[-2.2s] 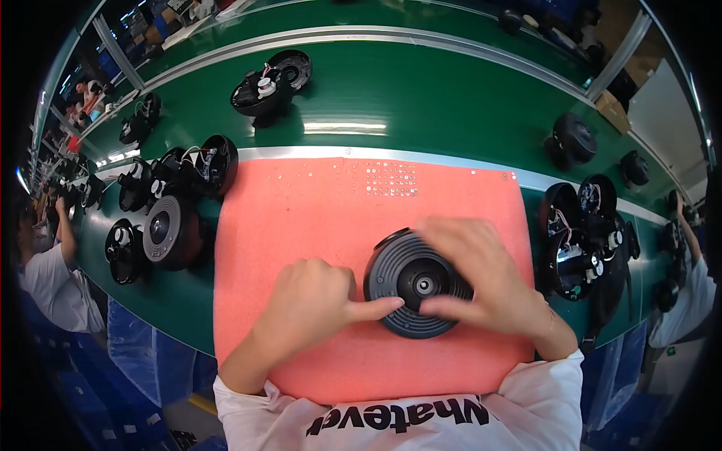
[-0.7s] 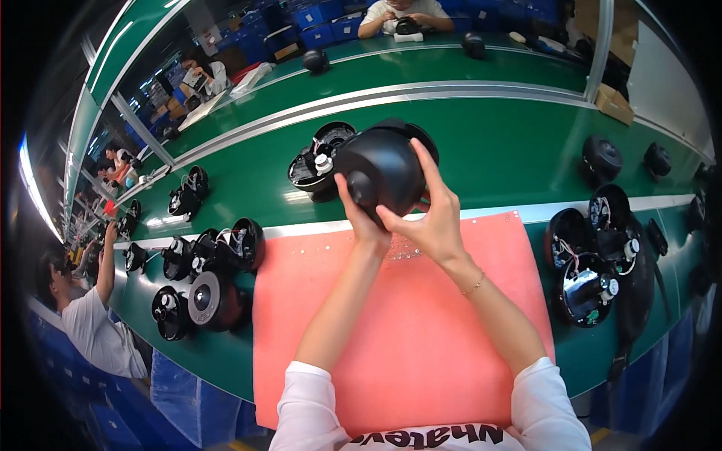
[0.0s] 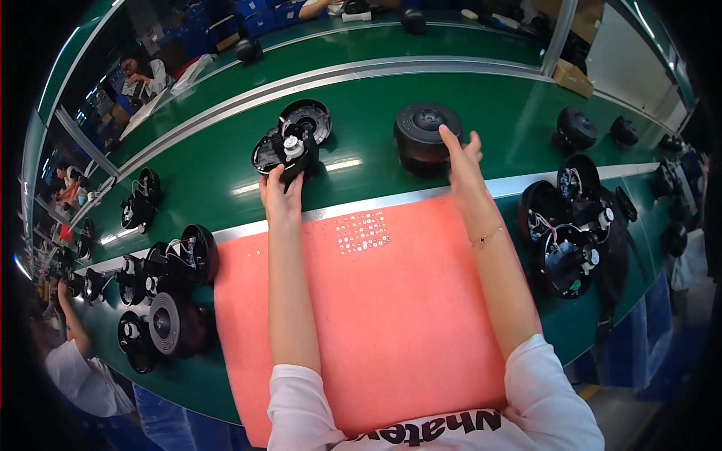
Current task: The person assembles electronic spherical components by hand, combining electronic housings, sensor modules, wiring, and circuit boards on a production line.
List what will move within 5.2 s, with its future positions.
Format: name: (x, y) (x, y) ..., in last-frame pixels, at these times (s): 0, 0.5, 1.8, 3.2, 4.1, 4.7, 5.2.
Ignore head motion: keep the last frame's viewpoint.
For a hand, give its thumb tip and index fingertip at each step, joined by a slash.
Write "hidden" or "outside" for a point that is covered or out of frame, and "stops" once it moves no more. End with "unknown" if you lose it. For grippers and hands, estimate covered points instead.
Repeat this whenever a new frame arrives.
black spherical device with wired lid: (429, 136) (600, 142) stops
black spherical device with wired lid: (290, 144) (312, 174) (386, 357) (374, 352) (368, 359) (324, 378) (278, 204)
left hand: (276, 163)/(273, 163) (240, 157)/(258, 164) (371, 392)/(371, 364) (369, 346)/(331, 356) (361, 339)/(328, 347) (375, 346)/(312, 261) (217, 231)/(255, 157)
right hand: (441, 127)/(463, 132) (437, 237)/(404, 197) (470, 349)/(442, 333) (398, 272)/(432, 279) (410, 332)/(382, 291) (376, 329)/(371, 236) (325, 280)/(351, 110)

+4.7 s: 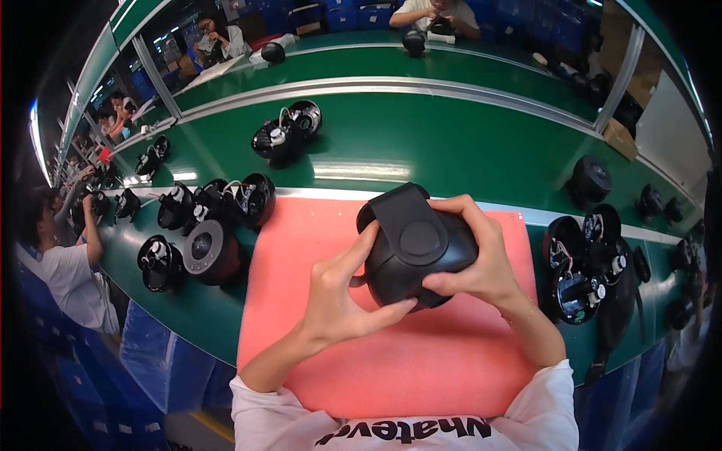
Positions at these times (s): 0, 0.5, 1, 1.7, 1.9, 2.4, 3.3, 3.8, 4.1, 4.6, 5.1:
black spherical device with wired lid: (415, 248) (406, 141) (432, 133) (477, 151) (512, 160) stops
black spherical device with wired lid: (573, 274) (573, 274) (573, 274) (573, 274) (573, 274) (573, 274) (425, 304) (419, 306) (436, 299) (459, 294) (453, 283)
left hand: (409, 302)/(379, 217) (324, 162)/(356, 125) (379, 116)/(399, 116) (371, 141)/(385, 136) (398, 150)/(411, 148) (498, 228)/(505, 230) (347, 303)/(390, 294) (342, 323)/(380, 308) (372, 349)/(394, 305) (425, 335)/(416, 303) (420, 289)/(395, 283)
right hand: (419, 281)/(432, 208) (400, 219)/(445, 110) (438, 164)/(459, 113) (479, 155)/(483, 166) (476, 244)/(491, 208) (573, 315)/(583, 304) (492, 301)/(485, 261) (379, 394)/(360, 383) (440, 377)/(444, 331) (485, 336)/(502, 281) (478, 270)/(493, 281)

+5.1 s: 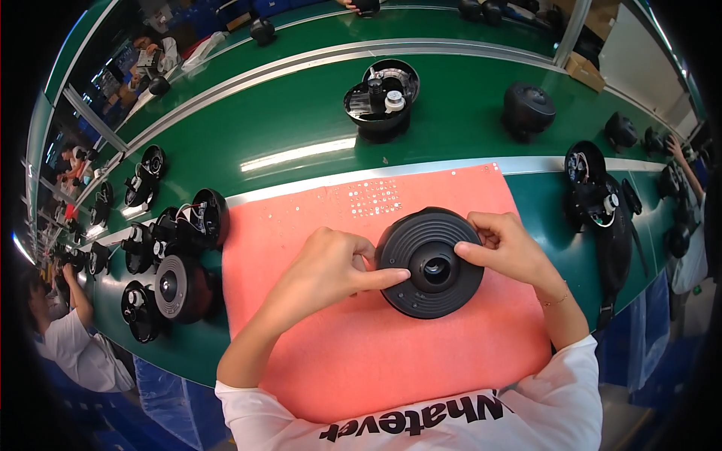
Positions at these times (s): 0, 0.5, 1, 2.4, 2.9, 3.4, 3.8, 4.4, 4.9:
black spherical device with wired lid: (430, 263) (428, 263) (427, 271) (422, 177) (362, 116) (356, 123) (418, 91) (476, 114) (476, 114)
black spherical device with wired lid: (381, 98) (381, 98) (381, 98) (381, 98) (381, 98) (381, 98) (381, 98) (518, 94) (480, 69)
left hand: (393, 279)/(365, 276) (401, 270)/(353, 275) (401, 269)/(351, 269) (317, 212)/(327, 136) (254, 155)/(297, 114) (234, 159)/(284, 110) (295, 119)/(318, 111) (268, 127)/(286, 117) (344, 141)/(389, 134)
right hand: (455, 244)/(475, 251) (451, 223)/(468, 244) (437, 271)/(448, 242) (400, 233)/(404, 115) (345, 199)/(386, 88) (338, 210)/(394, 97) (423, 104)/(420, 99) (528, 107)/(514, 116) (529, 76)/(518, 62)

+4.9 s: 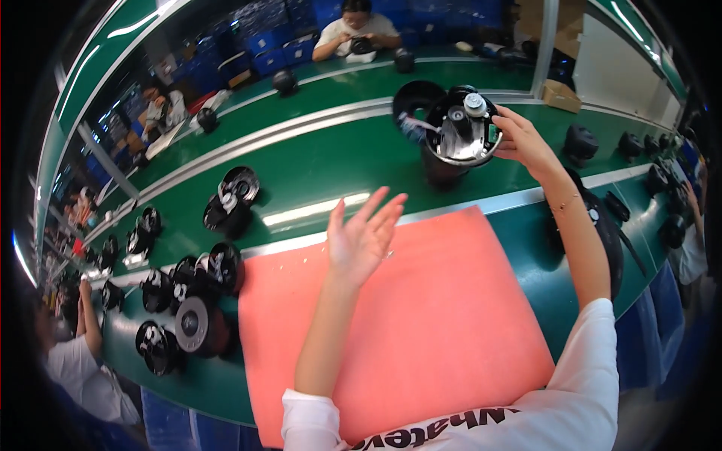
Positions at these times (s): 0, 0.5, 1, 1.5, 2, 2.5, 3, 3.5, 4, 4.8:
black spherical device with wired lid: (451, 124) (324, 301) (336, 322) (332, 327) (324, 335) (371, 324) (397, 312) stops
left hand: (345, 197)/(382, 189) (279, 294)/(321, 280) (303, 323)/(344, 316) (288, 328)/(336, 313) (280, 358)/(334, 322) (302, 372)/(356, 328) (395, 372)/(378, 343) (395, 379)/(377, 357) (398, 382)/(374, 362) (385, 365)/(364, 338)
right hand: (495, 120)/(487, 108) (419, 237)/(395, 230) (404, 252)/(392, 226) (337, 306)/(346, 298) (318, 322)/(329, 301) (387, 395)/(347, 374) (447, 377)/(439, 313) (431, 382)/(428, 340) (444, 363)/(433, 309) (440, 366)/(437, 286)

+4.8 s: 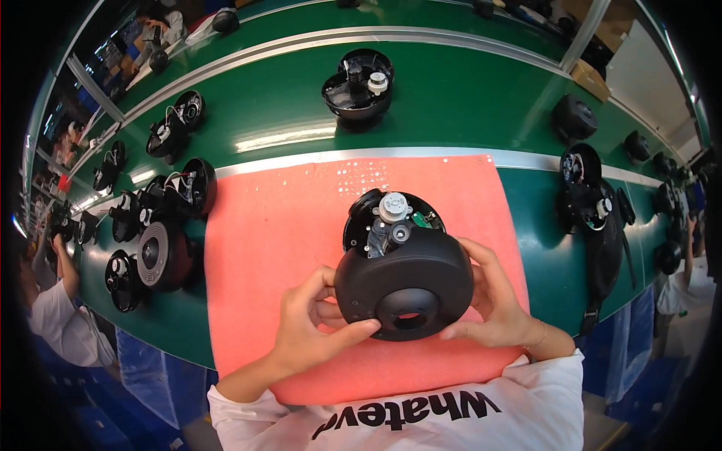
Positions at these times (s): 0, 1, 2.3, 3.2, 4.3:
black spherical device with wired lid: (402, 265) (395, 237) (403, 236) (405, 236) (417, 201)
left hand: (376, 323)/(355, 287) (371, 269)/(358, 240) (377, 253)/(334, 274) (378, 253)/(334, 268) (394, 267)/(360, 178)
right hand: (440, 334)/(451, 237) (416, 295)/(446, 183) (428, 200)/(446, 222) (413, 266)/(378, 239) (403, 242)/(414, 169)

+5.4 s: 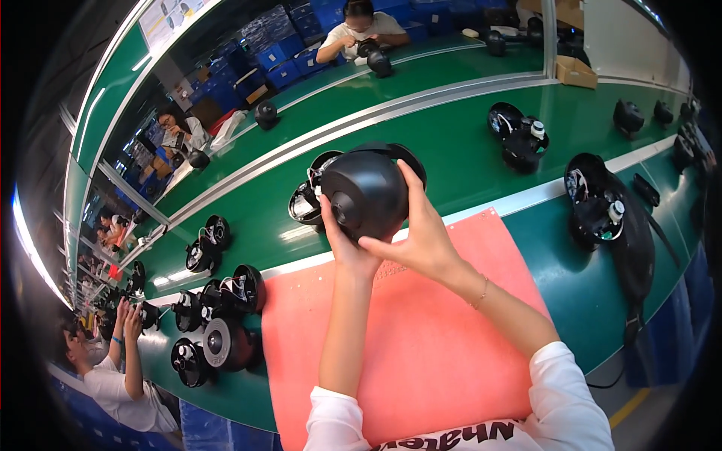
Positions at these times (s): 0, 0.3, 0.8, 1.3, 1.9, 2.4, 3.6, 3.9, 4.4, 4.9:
black spherical device with wired lid: (370, 192) (354, 198) (386, 181) (469, 169) stops
black spherical device with wired lid: (518, 135) (518, 135) (518, 135) (518, 135) (546, 122) (545, 235) stops
black spherical device with wired lid: (311, 194) (311, 194) (311, 194) (311, 194) (378, 169) (358, 190) (422, 365) (444, 377) (441, 379) (418, 367)
left hand: (319, 198)/(357, 178) (311, 200)/(354, 181) (370, 180)/(379, 170) (412, 167)/(393, 183) (362, 193)/(361, 192) (303, 193)/(325, 199) (470, 340)/(475, 335) (398, 371)/(410, 349) (425, 426)/(424, 394) (387, 414)/(395, 392)
right hand: (364, 243)/(406, 158) (366, 259)/(397, 167) (451, 186)/(441, 169) (551, 132)/(565, 150) (531, 145)/(539, 154) (564, 280)/(571, 265) (477, 381)/(479, 317) (488, 391)/(474, 377) (479, 394)/(472, 365) (456, 376)/(457, 328)

